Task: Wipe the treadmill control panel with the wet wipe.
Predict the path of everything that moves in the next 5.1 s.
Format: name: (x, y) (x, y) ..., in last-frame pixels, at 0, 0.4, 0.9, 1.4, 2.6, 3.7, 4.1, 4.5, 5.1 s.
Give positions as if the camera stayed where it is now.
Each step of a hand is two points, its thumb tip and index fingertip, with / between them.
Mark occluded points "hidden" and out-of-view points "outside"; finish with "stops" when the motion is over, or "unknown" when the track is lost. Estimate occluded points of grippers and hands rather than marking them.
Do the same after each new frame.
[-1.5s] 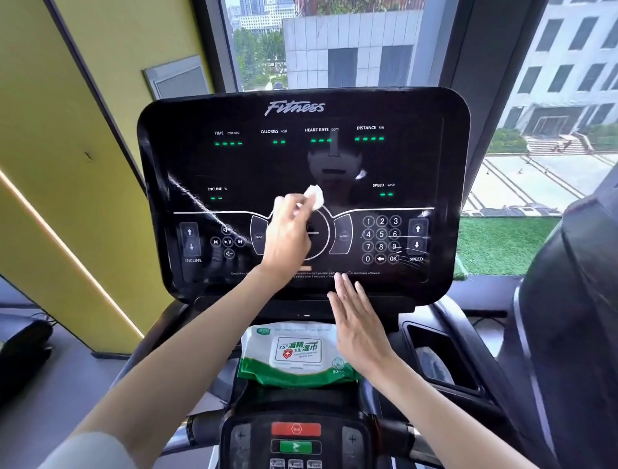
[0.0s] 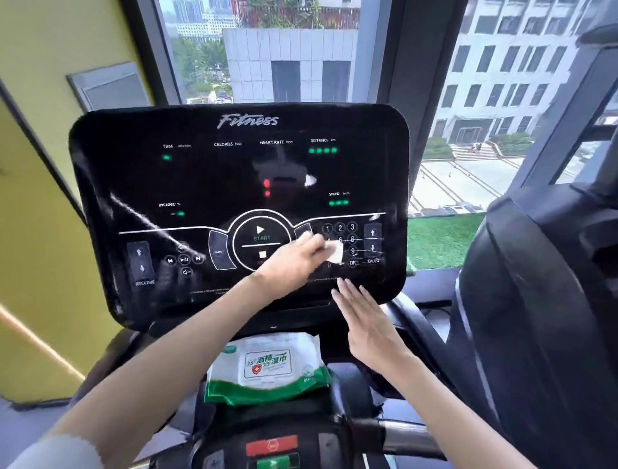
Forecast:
white wet wipe: (333, 251) (323, 225) (318, 196) (355, 236) (388, 221) (382, 273) (375, 282) (353, 280) (348, 279)
left hand: (296, 263)/(326, 244) (296, 248)/(318, 224) (295, 230)/(316, 200) (316, 249)/(348, 232) (355, 237)/(380, 219) (363, 274)/(376, 267) (371, 272)/(385, 274) (341, 269)/(356, 275) (333, 278)/(351, 277)
right hand: (359, 329)/(339, 290) (358, 328)/(339, 293) (357, 332)/(339, 295) (368, 327)/(355, 286) (364, 324)/(354, 283) (361, 342)/(357, 299) (359, 343)/(362, 297) (363, 341)/(363, 300) (367, 326)/(361, 299)

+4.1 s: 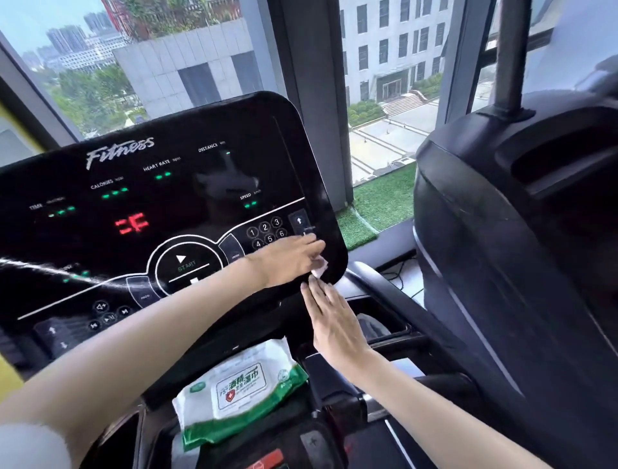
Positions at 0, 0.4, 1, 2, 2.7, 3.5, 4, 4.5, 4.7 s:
white wet wipe: (318, 267) (296, 273) (290, 275) (231, 291) (177, 308) (137, 314) (147, 329) (60, 369) (26, 348)
left hand: (310, 259)/(325, 256) (281, 267)/(298, 267) (275, 278)/(293, 271) (219, 318)/(226, 285) (172, 339)/(170, 316) (144, 330)/(136, 317) (127, 339)/(104, 337) (44, 374)/(51, 373) (18, 362)/(24, 359)
right hand: (322, 330)/(311, 286) (325, 327)/(312, 289) (323, 312)/(310, 288) (282, 324)/(271, 305) (261, 330)/(238, 318) (248, 328)/(230, 318) (146, 324)/(145, 317) (169, 346)/(150, 347) (215, 336)/(192, 318)

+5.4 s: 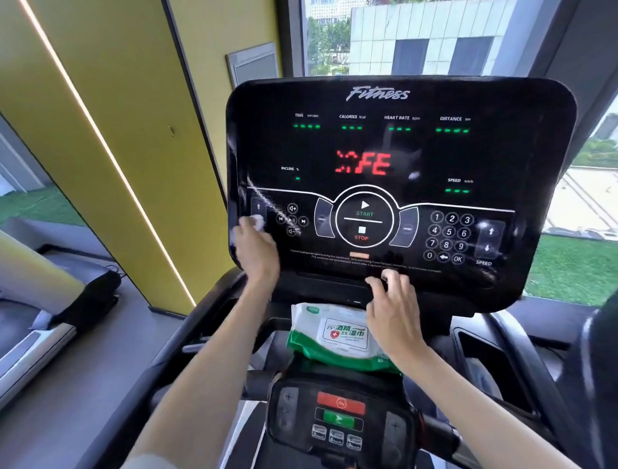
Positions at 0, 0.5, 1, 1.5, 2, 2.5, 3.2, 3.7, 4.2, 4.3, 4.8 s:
white wet wipe: (257, 222) (295, 231) (305, 202) (384, 154) (477, 175) (490, 177) (390, 147) (383, 121) (517, 186) (519, 176) (513, 221)
left hand: (254, 236)/(253, 225) (293, 239)/(293, 236) (308, 212)/(305, 204) (377, 173)/(381, 154) (441, 191)/(486, 175) (447, 193)/(491, 182) (373, 170)/(392, 141) (372, 147)/(374, 113) (470, 185)/(513, 175) (476, 177)/(514, 170) (480, 229)/(506, 213)
right hand: (382, 306)/(375, 283) (377, 305)/(372, 287) (411, 287)/(404, 260) (458, 283)/(463, 240) (484, 296)/(478, 260) (490, 303)/(482, 282) (475, 301)/(486, 256) (468, 305)/(481, 259) (469, 299)/(485, 266) (469, 297)/(487, 268) (476, 294)/(521, 271)

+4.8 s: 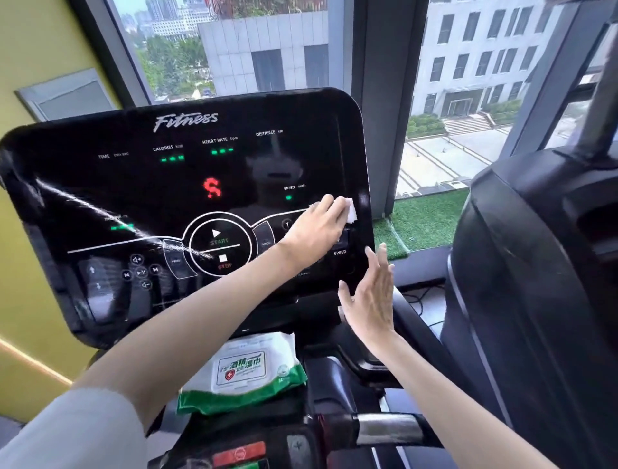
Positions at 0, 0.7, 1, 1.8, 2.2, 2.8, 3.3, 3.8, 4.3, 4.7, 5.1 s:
white wet wipe: (348, 211) (339, 280) (303, 287) (97, 251) (52, 255) (53, 237) (279, 192) (174, 197) (92, 252) (151, 213) (169, 164)
left hand: (325, 225)/(341, 205) (326, 278)/(342, 274) (285, 288)/(304, 283) (88, 263)/(101, 245) (42, 258)/(60, 253) (43, 245)/(56, 234) (262, 201)/(272, 190) (180, 217)/(173, 198) (91, 258)/(96, 254) (151, 225)/(153, 211) (177, 177)/(163, 156)
right hand: (343, 282)/(368, 251) (350, 308)/(373, 262) (322, 308)/(336, 259) (214, 318)/(202, 270) (224, 287)/(213, 236) (253, 258)/(233, 214) (299, 252)/(287, 206) (296, 257)/(285, 213) (296, 266)/(286, 218) (298, 267)/(285, 220) (322, 258)/(317, 209)

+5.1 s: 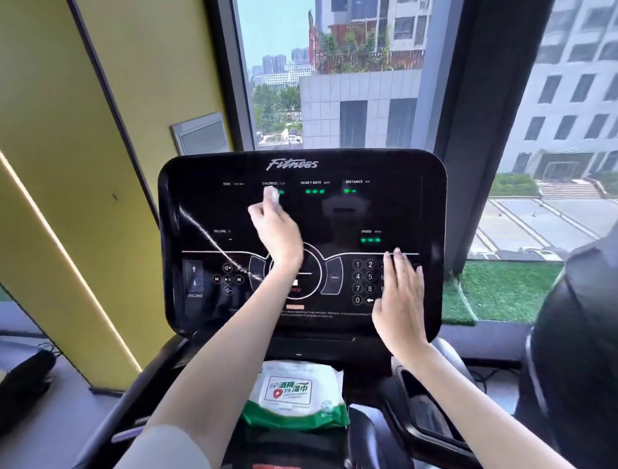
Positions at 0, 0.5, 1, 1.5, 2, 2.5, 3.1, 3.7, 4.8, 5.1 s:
white wet wipe: (271, 196) (283, 233) (301, 263) (364, 290) (225, 237) (216, 269) (216, 276) (258, 312) (374, 402) outside
left hand: (275, 208)/(268, 190) (272, 250)/(285, 226) (282, 276)/(304, 256) (333, 303)/(364, 284) (220, 246)/(230, 236) (202, 286)/(216, 279) (202, 285)/(214, 278) (242, 305)/(266, 306) (360, 413)/(377, 394) outside
right hand: (385, 303)/(389, 255) (379, 304)/(381, 257) (366, 307)/(365, 259) (387, 315)/(383, 267) (360, 345)/(350, 301) (308, 380)/(310, 346) (286, 384)/(296, 334) (284, 364)/(290, 322) (380, 449)/(379, 434) outside

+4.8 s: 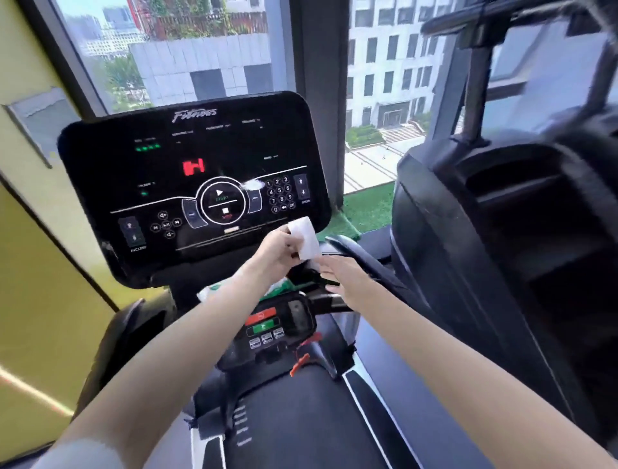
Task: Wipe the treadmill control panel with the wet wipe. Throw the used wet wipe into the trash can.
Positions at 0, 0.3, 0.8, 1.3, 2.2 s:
white wet wipe: (304, 238) (412, 259) outside hidden outside
left hand: (299, 249)/(304, 232) (402, 267)/(410, 258) outside unknown
right hand: (314, 261)/(312, 262) (416, 282)/(412, 282) outside unknown

